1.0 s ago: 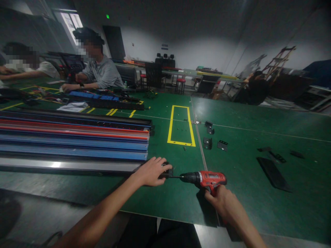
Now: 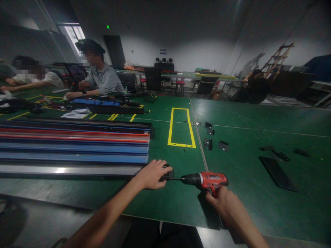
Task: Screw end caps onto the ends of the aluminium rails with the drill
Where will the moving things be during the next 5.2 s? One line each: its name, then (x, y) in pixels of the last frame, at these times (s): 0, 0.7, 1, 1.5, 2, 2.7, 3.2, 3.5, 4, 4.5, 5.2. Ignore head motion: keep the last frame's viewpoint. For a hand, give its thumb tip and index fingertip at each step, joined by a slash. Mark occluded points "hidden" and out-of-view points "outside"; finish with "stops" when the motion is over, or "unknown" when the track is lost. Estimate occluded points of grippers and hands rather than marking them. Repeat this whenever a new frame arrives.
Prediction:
left hand: (165, 181)/(171, 171) (163, 183)/(172, 170) (167, 199)/(175, 189) unknown

